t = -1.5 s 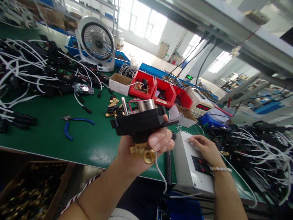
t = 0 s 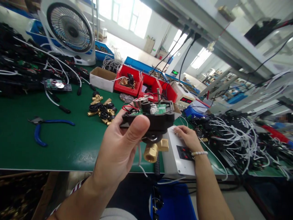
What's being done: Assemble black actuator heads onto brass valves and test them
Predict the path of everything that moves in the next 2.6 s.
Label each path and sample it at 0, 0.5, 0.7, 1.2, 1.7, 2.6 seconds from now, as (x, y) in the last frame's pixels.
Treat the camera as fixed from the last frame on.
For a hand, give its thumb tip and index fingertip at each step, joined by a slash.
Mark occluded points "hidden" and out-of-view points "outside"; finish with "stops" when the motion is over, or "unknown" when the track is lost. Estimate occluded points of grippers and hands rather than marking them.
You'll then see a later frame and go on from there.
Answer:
black actuator with brass valve and white cable: (151, 125) (155, 120) (155, 119) (158, 121) (157, 122) (145, 115)
white test lead with connector: (171, 182) (171, 182) (171, 182) (171, 182) (171, 182) (173, 190)
left hand: (149, 110)/(143, 95) (142, 107)/(147, 100) (142, 108)/(146, 101) (146, 110)/(147, 99) (143, 108)/(152, 101) (128, 98)/(142, 96)
right hand: (174, 127)/(174, 131) (174, 127)/(174, 131) (174, 127)/(174, 131) (175, 127)/(174, 131) (180, 125)/(180, 127) (134, 196)/(131, 184)

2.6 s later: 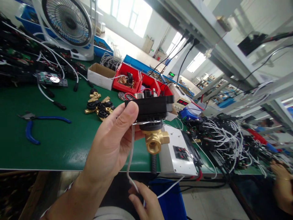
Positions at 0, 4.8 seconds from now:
black actuator with brass valve and white cable: (151, 116) (192, 137)
white test lead with connector: (169, 188) (168, 155)

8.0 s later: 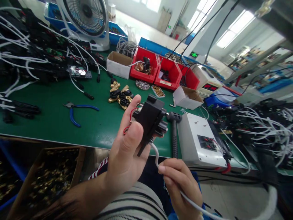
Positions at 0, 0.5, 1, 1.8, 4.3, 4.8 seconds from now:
black actuator head with white cable: (149, 122) (118, 107) (127, 117) (137, 126) stops
white test lead with connector: hidden hidden hidden (192, 173) (181, 167) (181, 167)
right hand: (166, 175)/(160, 169) (247, 201)/(234, 204) (188, 181)/(172, 181) (169, 168)/(168, 170) (197, 122)/(195, 123) (196, 121)/(197, 127)

